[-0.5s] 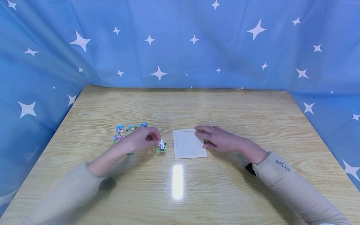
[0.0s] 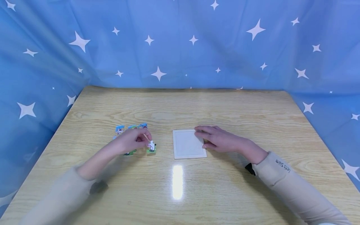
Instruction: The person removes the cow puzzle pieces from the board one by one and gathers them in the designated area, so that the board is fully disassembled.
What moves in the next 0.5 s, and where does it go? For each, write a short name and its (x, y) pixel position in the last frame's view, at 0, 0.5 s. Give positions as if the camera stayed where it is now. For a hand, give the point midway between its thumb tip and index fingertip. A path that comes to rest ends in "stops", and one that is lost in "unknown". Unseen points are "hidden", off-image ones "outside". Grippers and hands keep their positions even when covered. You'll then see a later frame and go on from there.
left hand: (154, 144) (147, 145)

